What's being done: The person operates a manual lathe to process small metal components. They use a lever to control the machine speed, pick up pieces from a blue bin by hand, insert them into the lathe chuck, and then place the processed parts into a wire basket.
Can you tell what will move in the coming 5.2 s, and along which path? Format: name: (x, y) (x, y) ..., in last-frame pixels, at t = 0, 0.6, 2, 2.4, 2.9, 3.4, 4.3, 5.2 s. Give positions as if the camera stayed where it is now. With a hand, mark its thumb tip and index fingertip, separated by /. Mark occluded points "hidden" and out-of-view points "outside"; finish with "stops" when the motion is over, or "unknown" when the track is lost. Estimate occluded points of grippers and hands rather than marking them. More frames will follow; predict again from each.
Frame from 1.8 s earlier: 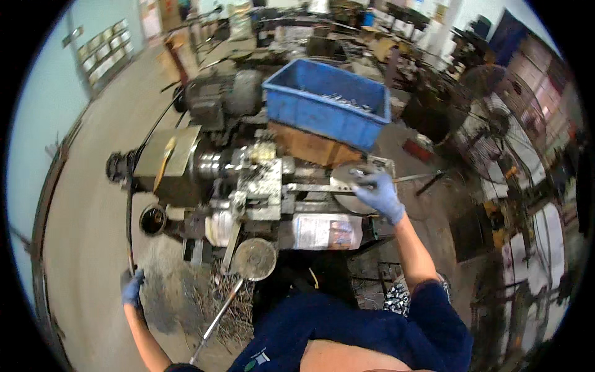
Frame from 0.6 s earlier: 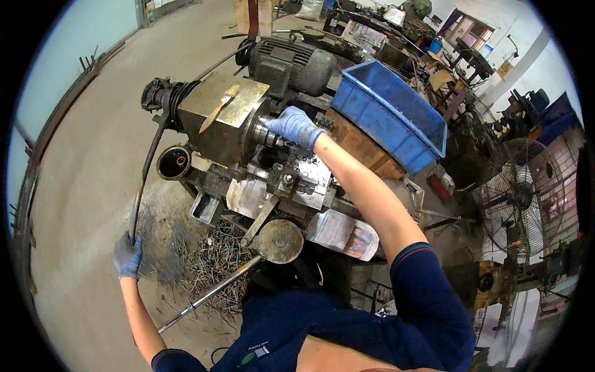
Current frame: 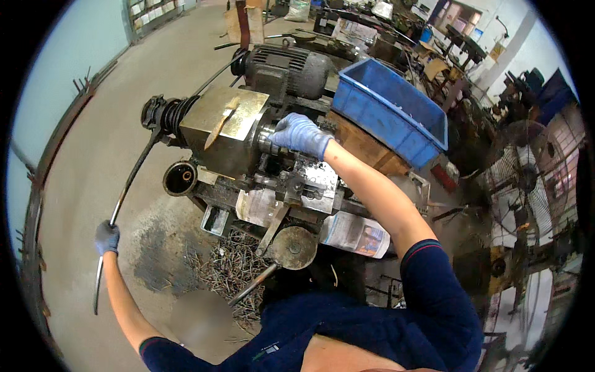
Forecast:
long curved clamping lever: (115, 216) (156, 224) (156, 224) (156, 224) (156, 224) (156, 224) (130, 217) (164, 202)
steel cross-slide lever with small disc: (237, 298) (237, 298) (238, 282) (234, 285) (231, 297) stops
steel carriage feed lever with large disc: (446, 206) (453, 209) (437, 274) (437, 268) (449, 209) stops
small metal fitting: (277, 139) (287, 146) (287, 146) (287, 146) (287, 146) (287, 146) (269, 143) (415, 108)
left hand: (118, 217)/(116, 213) (215, 220)/(210, 214) (254, 283)/(245, 279) (244, 286)/(243, 278) (243, 268)/(240, 270) (218, 214)/(210, 210) (130, 214)/(122, 212) (153, 221)/(152, 222)
right hand: (273, 136)/(287, 137) (421, 203)/(423, 205) (424, 257)/(431, 261) (426, 254)/(434, 255) (424, 214)/(438, 203) (410, 258)/(415, 258) (282, 166)/(286, 150) (404, 114)/(413, 113)

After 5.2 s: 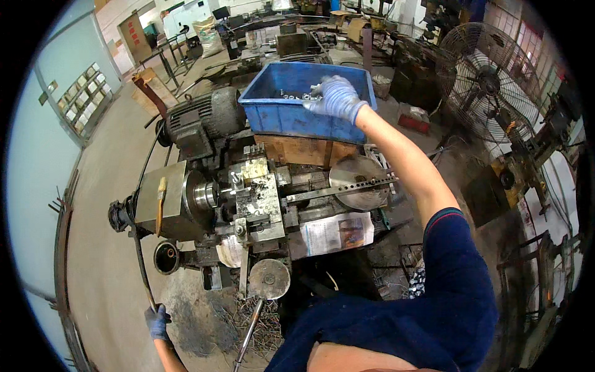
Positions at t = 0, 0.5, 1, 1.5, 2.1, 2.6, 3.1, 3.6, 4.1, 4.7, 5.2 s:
long curved clamping lever: (149, 293) (151, 291) (153, 289) (155, 286) (150, 305) (152, 313) (149, 306) (127, 307) (144, 317) stops
steel carriage feed lever with large disc: (414, 160) (414, 160) (414, 160) (414, 160) (414, 160) (414, 160) (414, 160) (414, 160) (413, 160) (423, 172) (436, 226)
small metal fitting: hidden hidden hidden hidden (339, 186) (224, 190) (219, 194) (220, 191) (220, 197) stops
left hand: (161, 307)/(161, 308) (151, 301)/(157, 308) (156, 287)/(161, 298) (154, 302)/(155, 304) (162, 306)/(161, 305) (175, 332)/(171, 332) (167, 327)/(163, 329) (139, 301)/(131, 297) (202, 281)/(199, 279) (244, 324)/(239, 320) (259, 323)/(249, 327)
right hand: (302, 107)/(314, 98) (424, 153)/(426, 153) (442, 266)/(452, 267) (441, 264)/(449, 261) (344, 202)/(338, 198) (219, 216)/(225, 198) (194, 200)/(212, 190) (202, 191)/(217, 179) (376, 162)/(383, 162) (415, 177)/(422, 168) (417, 218)/(428, 218)

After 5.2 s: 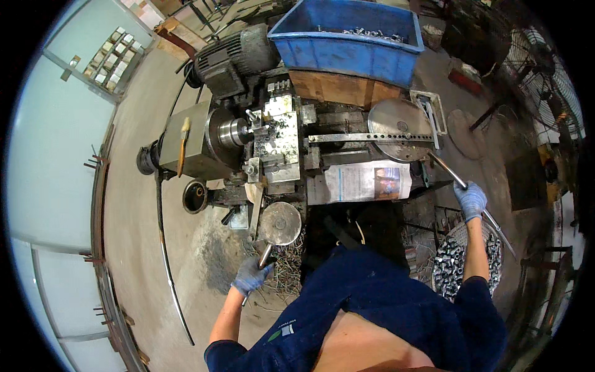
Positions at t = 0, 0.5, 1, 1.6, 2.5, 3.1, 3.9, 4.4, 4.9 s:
long curved clamping lever: (165, 256) (165, 256) (165, 256) (165, 256) (153, 255) (170, 240) (171, 217) (171, 207) (166, 226)
steel carriage feed lever with large disc: (474, 200) (475, 182) (459, 113) stops
small metal fitting: (249, 131) (249, 131) (249, 131) (249, 131) (241, 130) (261, 95) hidden hidden hidden
left hand: (273, 266)/(263, 269) (270, 269)/(267, 264) (251, 251)/(256, 254) (239, 213)/(235, 218) (154, 249)/(153, 250) (185, 245)/(184, 249) (179, 241)/(179, 241) (187, 234)/(185, 235) (173, 239)/(174, 241)
right hand: (456, 184)/(467, 187) (457, 171)/(468, 164) (439, 134)/(452, 117) (433, 181)/(442, 179) (242, 157)/(248, 136) (250, 122)/(266, 107) (442, 88)/(447, 84) (465, 246)/(474, 252) (466, 251)/(474, 253)

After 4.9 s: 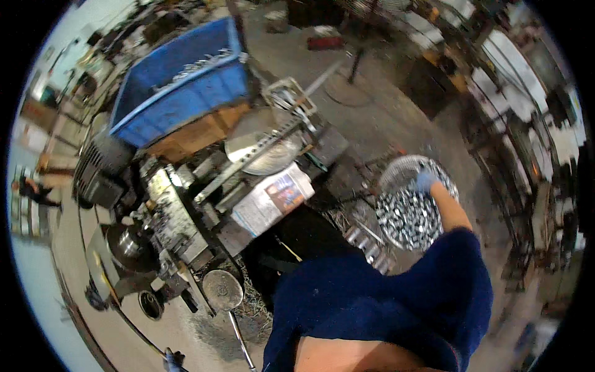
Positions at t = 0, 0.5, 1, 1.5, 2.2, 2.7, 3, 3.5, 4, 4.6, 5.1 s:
long curved clamping lever: (149, 341) (158, 346) (163, 347) (172, 355) (167, 352) (156, 365) (164, 368) stops
steel carriage feed lever with large disc: (321, 80) (321, 80) (321, 80) (321, 80) (321, 80) (321, 80) (321, 80) (321, 79) (350, 92) (381, 149) (348, 96)
small metal fitting: hidden (411, 144) (143, 231) (144, 226) (139, 230) (139, 227) (145, 228) stops
left hand: (164, 346)/(167, 347) (171, 344)/(172, 343) (186, 352)/(184, 352) (195, 359)/(195, 361) (191, 358)/(190, 362) (168, 369)/(166, 370) (180, 319)/(178, 317) (190, 304)/(189, 303) (233, 330)/(224, 320) (249, 321)/(240, 315) (251, 324)/(243, 315)
right hand: (411, 187)/(421, 183) (412, 138)/(407, 143) (158, 248)/(152, 230) (155, 251)/(155, 226) (142, 256)/(144, 229) (139, 253)/(139, 227) (141, 226)/(144, 209) (294, 93)/(299, 81) (346, 100)/(353, 91) (363, 146)/(375, 140) (344, 99)/(351, 84)

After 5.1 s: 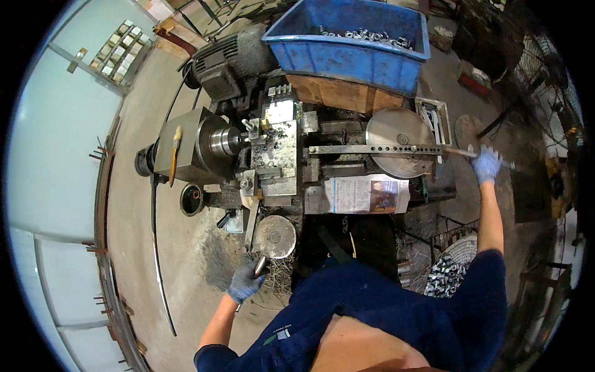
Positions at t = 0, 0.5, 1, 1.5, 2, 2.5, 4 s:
long curved clamping lever: (156, 256) (156, 256) (156, 256) (156, 256) (173, 248) (164, 272) (164, 272)
steel carriage feed lever with large disc: (481, 157) (476, 137) stops
small metal fitting: (243, 141) (243, 141) (243, 141) (243, 141) (232, 138) (233, 173) (269, 182)
left hand: (265, 276)/(265, 264) (225, 232)/(222, 227) (240, 217)/(234, 218) (187, 225)/(185, 221) (182, 259)/(180, 268) (202, 216)/(204, 211) (257, 193)/(272, 193)
right hand: (472, 154)/(484, 146) (450, 169)/(467, 156) (445, 188)/(452, 186) (252, 156)/(258, 132) (236, 159)/(239, 141) (234, 203)/(253, 179) (273, 214)/(270, 195)

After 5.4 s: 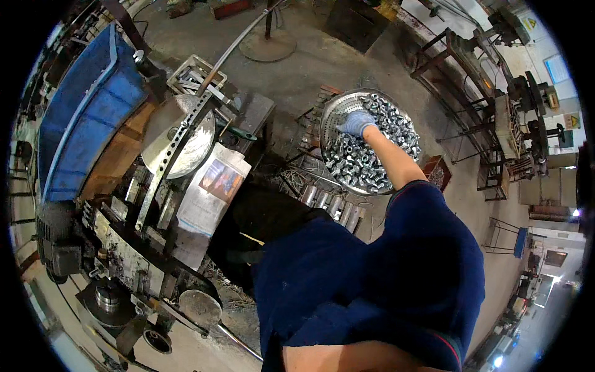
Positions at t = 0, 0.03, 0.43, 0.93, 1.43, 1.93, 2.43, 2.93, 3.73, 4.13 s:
long curved clamping lever: hidden hidden (149, 369) outside outside outside (196, 371) outside outside outside
small metal fitting: hidden hidden hidden (293, 61) (88, 295) (105, 287) (107, 299) (111, 298) (108, 304) (108, 319)
left hand: (176, 351)/(183, 351) (176, 351)/(183, 351) (180, 352)/(187, 353) outside outside outside outside outside outside (199, 321)/(194, 321)
right hand: (339, 127)/(351, 121) (338, 127)/(351, 122) (338, 126)/(351, 118) (346, 42)/(302, 53) (95, 266)/(101, 267) (130, 299)/(115, 277) (109, 308)/(108, 279) (102, 310)/(100, 289) (101, 311)/(104, 290) (92, 269)/(93, 250)

